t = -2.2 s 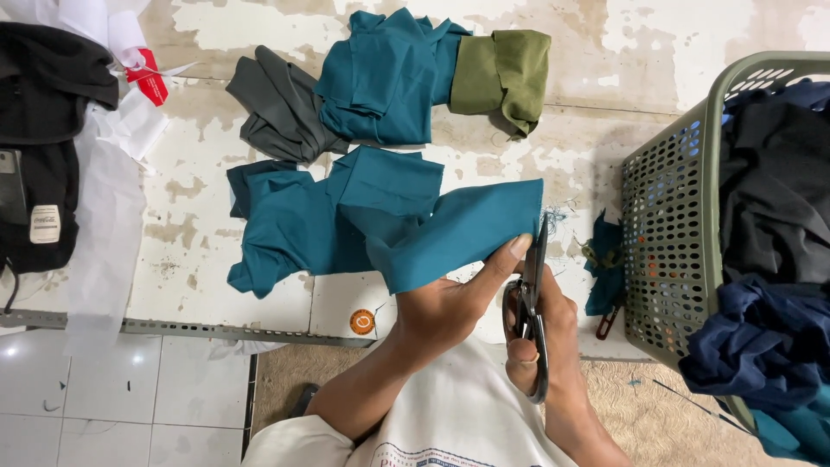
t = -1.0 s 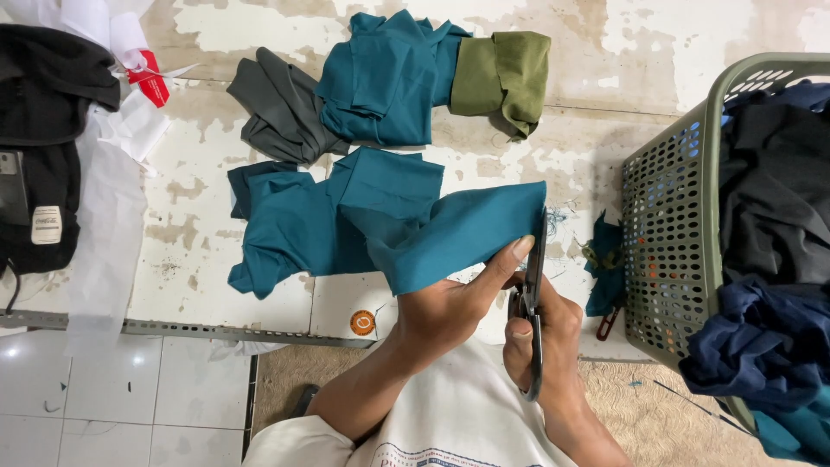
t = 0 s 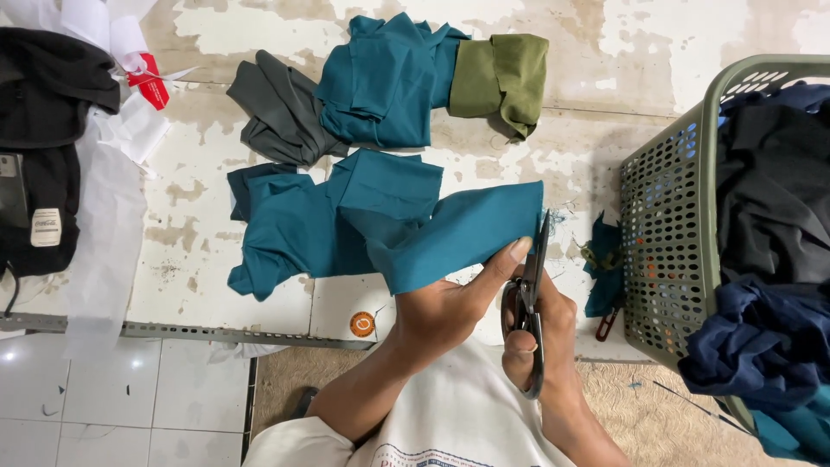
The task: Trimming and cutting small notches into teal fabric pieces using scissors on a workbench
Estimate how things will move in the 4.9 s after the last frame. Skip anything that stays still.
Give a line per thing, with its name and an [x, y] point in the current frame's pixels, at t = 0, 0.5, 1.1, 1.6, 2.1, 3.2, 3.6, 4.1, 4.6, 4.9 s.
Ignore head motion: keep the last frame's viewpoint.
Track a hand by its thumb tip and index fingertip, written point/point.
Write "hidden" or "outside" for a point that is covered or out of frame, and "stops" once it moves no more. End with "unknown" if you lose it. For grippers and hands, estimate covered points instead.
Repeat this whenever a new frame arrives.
black metal scissors: [528, 300] [532, 298] [530, 293] [535, 268] [542, 196] [584, 197] [513, 321] stops
teal fabric piece: [444, 235] [446, 237] [446, 234] [450, 230] [436, 255] [445, 261] [428, 266] [440, 261] stops
left hand: [524, 244]/[514, 242] [528, 248]/[520, 251] [528, 245]/[514, 251] [519, 260]/[515, 280] [475, 320]/[472, 298] [504, 275]/[497, 252] [495, 260]/[476, 309] [516, 264]/[522, 264] [519, 264]/[520, 257] [520, 266]/[526, 269]
right hand: [525, 344]/[507, 302] [529, 322]/[507, 304] [522, 321]/[518, 309] [508, 265]/[504, 270] [492, 189]/[508, 179] [528, 186]/[549, 174] [504, 377]/[489, 289] [498, 355]/[490, 311] [503, 341]/[495, 321] [505, 338]/[501, 328]

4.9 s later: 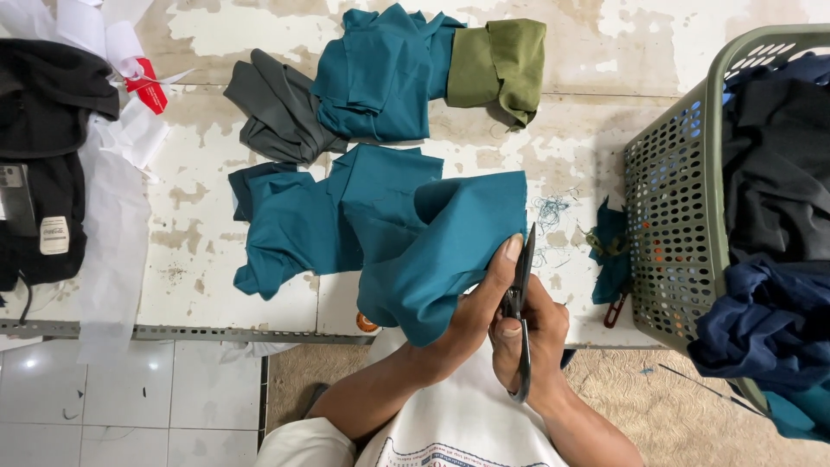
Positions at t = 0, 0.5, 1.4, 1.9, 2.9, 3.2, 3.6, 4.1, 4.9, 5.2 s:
black metal scissors: [516, 307] [517, 305] [518, 300] [521, 303] [518, 299] [519, 298] [516, 296] [542, 283] [518, 309] [520, 303]
teal fabric piece: [442, 250] [443, 253] [443, 249] [445, 248] [446, 246] [447, 245] [446, 246] [445, 233] stops
left hand: [519, 252]/[527, 255] [518, 253]/[522, 255] [519, 250]/[515, 242] [520, 249]/[529, 239] [523, 249]/[522, 238] [525, 249]/[521, 239] [523, 248]/[517, 242] [509, 230]/[496, 252] [516, 235]/[509, 247] [501, 234]/[495, 243]
right hand: [508, 326]/[505, 316] [508, 324]/[509, 321] [502, 316]/[508, 312] [521, 351]/[496, 302] [503, 321]/[506, 300] [505, 321]/[508, 304] [502, 318]/[508, 306] [532, 298]/[509, 270] [513, 348]/[490, 284] [519, 342]/[488, 288]

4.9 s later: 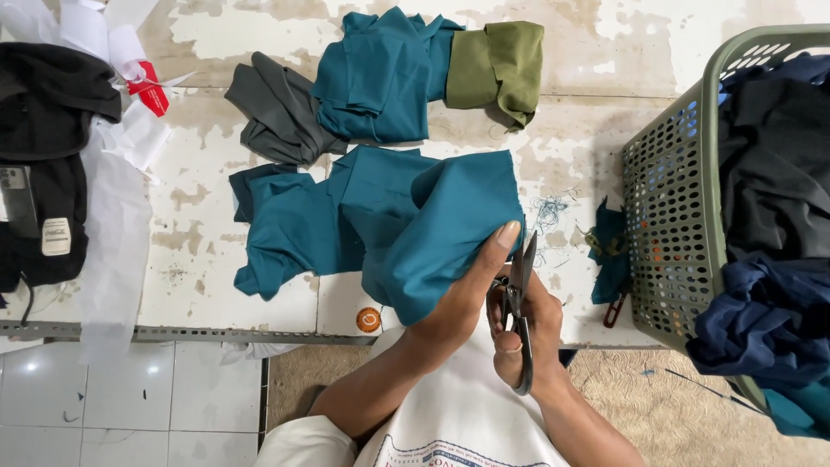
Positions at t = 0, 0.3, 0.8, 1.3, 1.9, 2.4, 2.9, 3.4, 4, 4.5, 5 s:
left hand: [511, 230]/[505, 242] [496, 229]/[491, 238] [503, 231]/[491, 220] [509, 235]/[496, 223] [509, 245]/[497, 220] [509, 243]/[500, 217] [505, 233]/[493, 212] [486, 247]/[505, 226] [476, 255]/[505, 244] [514, 250]/[498, 243] [515, 251]/[498, 241]
right hand: [510, 343]/[487, 281] [515, 337]/[485, 285] [518, 346]/[486, 294] [517, 334]/[488, 294] [520, 331]/[491, 298] [516, 332]/[495, 298] [524, 350]/[494, 297] [520, 346]/[494, 287] [528, 345]/[501, 284] [522, 329]/[499, 289] [517, 317]/[496, 280]

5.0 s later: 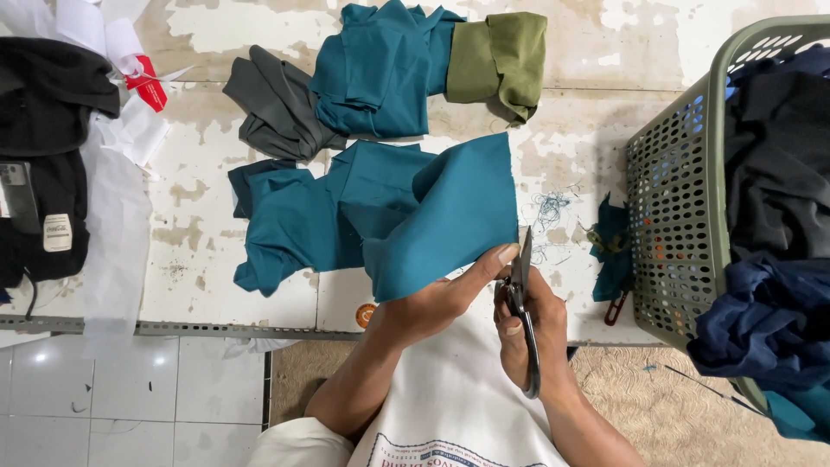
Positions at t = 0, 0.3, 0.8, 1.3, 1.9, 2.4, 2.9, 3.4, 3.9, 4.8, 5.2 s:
black metal scissors: [516, 300] [518, 300] [520, 299] [522, 303] [523, 305] [524, 303] [522, 304] [521, 309] [528, 309] [533, 302] [534, 300]
teal fabric piece: [444, 218] [447, 218] [452, 225] [452, 228] [451, 231] [451, 230] [452, 229] [453, 231] [458, 233] stops
left hand: [510, 253]/[493, 243] [511, 263]/[515, 249] [519, 267]/[515, 257] [521, 272]/[514, 268] [521, 274]/[510, 273] [522, 272]/[515, 263] [522, 270]/[511, 270] [520, 276]/[506, 267] [527, 284]/[512, 267] [523, 275]/[519, 267] [530, 273]/[523, 264]
right hand: [512, 320]/[492, 281] [516, 320]/[490, 284] [519, 317]/[497, 299] [521, 322]/[505, 315] [520, 325]/[510, 325] [514, 320]/[500, 302] [507, 313]/[501, 316] [528, 347]/[496, 300] [529, 346]/[502, 300] [535, 319]/[512, 309] [528, 311]/[513, 308]

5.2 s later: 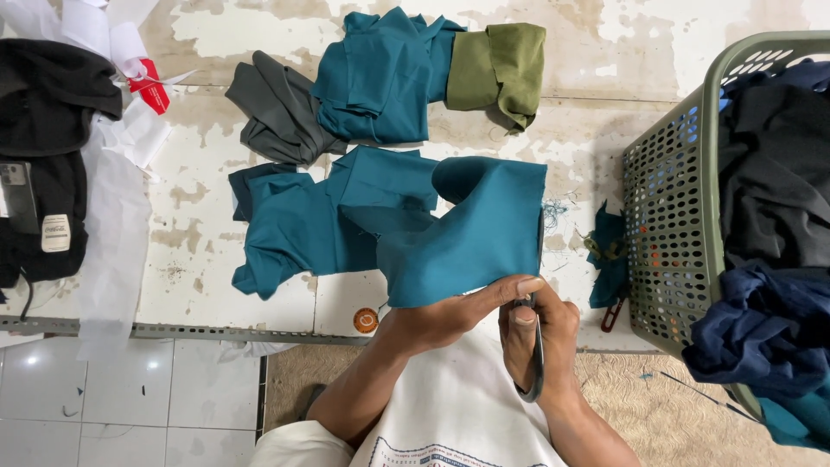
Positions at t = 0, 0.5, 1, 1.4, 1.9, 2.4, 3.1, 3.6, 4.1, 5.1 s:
black metal scissors: [532, 305] [532, 312] [534, 314] [539, 313] [540, 316] [538, 320] [541, 323] [542, 323] [530, 304] [537, 275]
teal fabric piece: [462, 233] [462, 235] [463, 237] [466, 238] [468, 237] [468, 239] [469, 245] [468, 243] [457, 233] [422, 220]
left hand: [528, 278]/[522, 268] [531, 282]/[516, 280] [533, 288]/[523, 280] [539, 286]/[516, 301] [533, 282]/[512, 298] [540, 289]/[517, 296] [538, 298]/[515, 304] [538, 295]/[524, 299] [523, 282]/[520, 267] [479, 265]/[474, 259]
right hand: [526, 315]/[511, 312] [537, 340]/[507, 304] [530, 349]/[526, 313] [540, 322]/[523, 310] [531, 312]/[515, 308] [544, 343]/[516, 308] [543, 334]/[524, 308] [532, 320]/[526, 309] [522, 307]/[521, 300] [525, 263]/[519, 269]

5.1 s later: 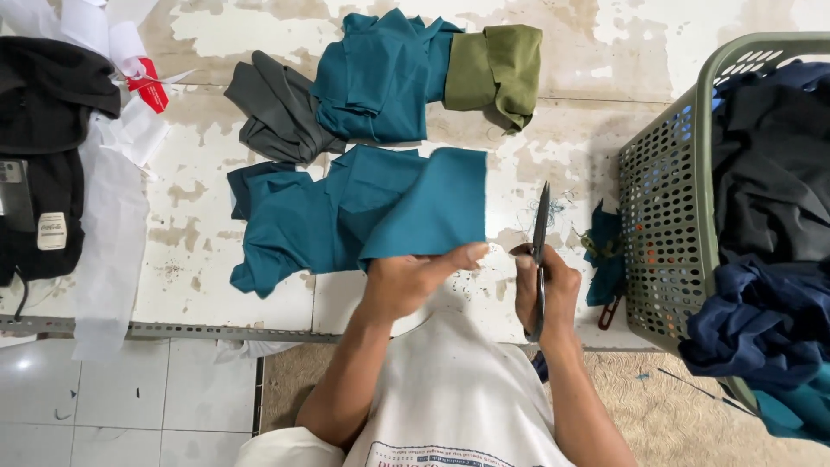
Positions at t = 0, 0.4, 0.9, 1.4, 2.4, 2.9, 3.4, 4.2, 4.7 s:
black metal scissors: [538, 259] [525, 280] [544, 285] [543, 292] [539, 326] stops
teal fabric piece: [424, 210] [386, 217] [386, 236] [385, 231] [411, 204] [406, 209] [401, 219] [398, 230] [384, 219]
left hand: [480, 255]/[475, 249] [417, 216]/[410, 216] [374, 246]/[372, 241] [392, 264]/[391, 260] [379, 220]/[368, 191] [369, 212]/[361, 183] [362, 206]/[364, 182] [358, 217]/[362, 236] [337, 211]/[350, 221]
right hand: [524, 256]/[518, 263] [523, 288]/[537, 283] [549, 294]/[558, 286] [539, 289]/[557, 278] [456, 204]/[453, 215] [529, 191]/[514, 199] [498, 223]/[508, 214] [533, 194]/[522, 200] [494, 222]/[521, 201]

